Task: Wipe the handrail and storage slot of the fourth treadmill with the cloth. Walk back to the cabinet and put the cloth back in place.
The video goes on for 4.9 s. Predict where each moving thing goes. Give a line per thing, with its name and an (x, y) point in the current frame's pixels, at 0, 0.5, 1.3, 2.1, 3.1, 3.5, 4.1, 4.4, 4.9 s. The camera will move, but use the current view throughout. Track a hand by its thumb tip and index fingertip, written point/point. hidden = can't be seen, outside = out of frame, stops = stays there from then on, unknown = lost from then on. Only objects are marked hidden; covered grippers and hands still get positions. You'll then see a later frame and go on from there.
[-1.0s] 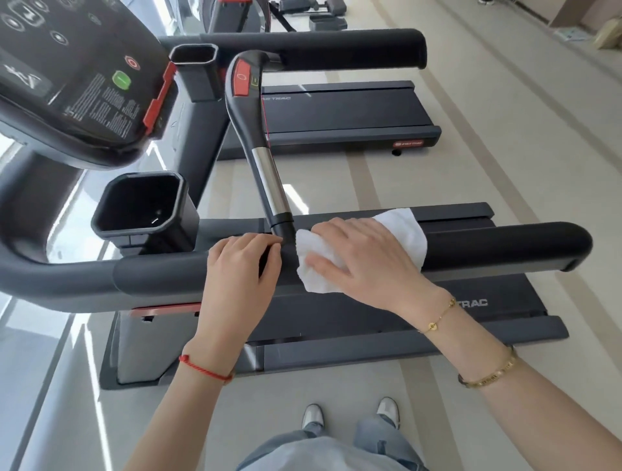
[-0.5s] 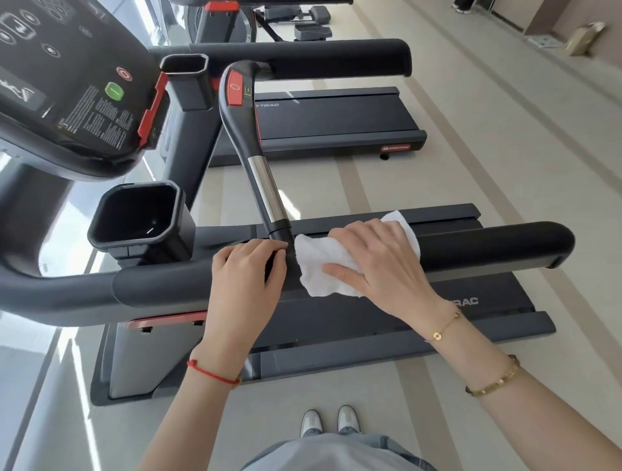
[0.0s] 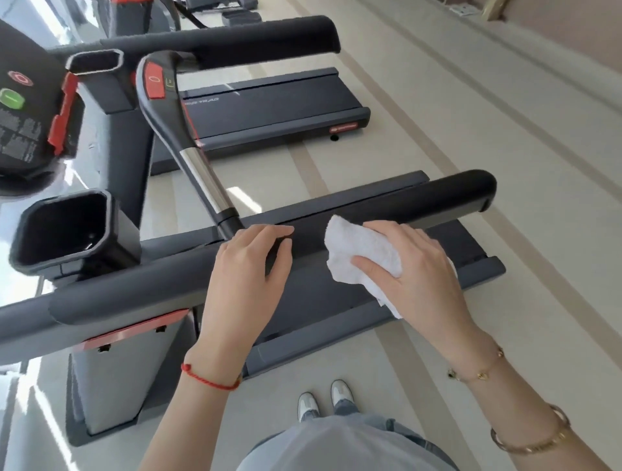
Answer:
white cleaning cloth: (374, 260) (532, 361) outside outside outside outside outside outside outside
left hand: (284, 242)/(291, 229) (433, 296)/(444, 288) outside outside outside outside outside outside outside
right hand: (358, 258)/(366, 230) (528, 351)/(537, 334) outside outside outside outside outside outside outside

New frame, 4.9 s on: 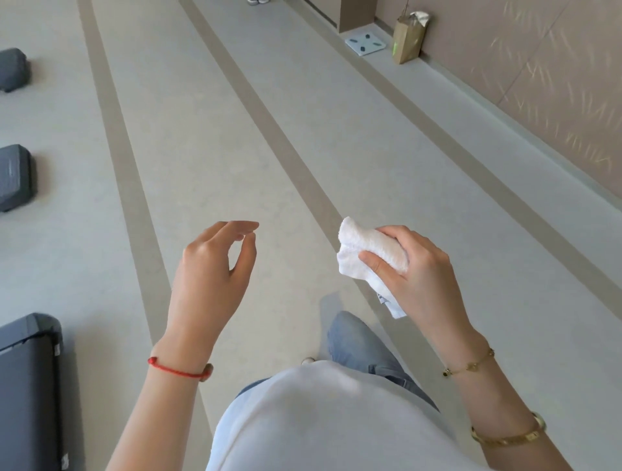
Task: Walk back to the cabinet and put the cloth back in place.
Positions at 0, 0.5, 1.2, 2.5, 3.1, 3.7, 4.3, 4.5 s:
white cleaning cloth: (373, 260) (370, 69) outside outside outside outside outside outside
left hand: (247, 236)/(255, 228) (295, 51)/(299, 50) outside outside outside outside outside outside
right hand: (366, 252)/(375, 242) (364, 61)/(371, 62) outside outside outside outside outside outside

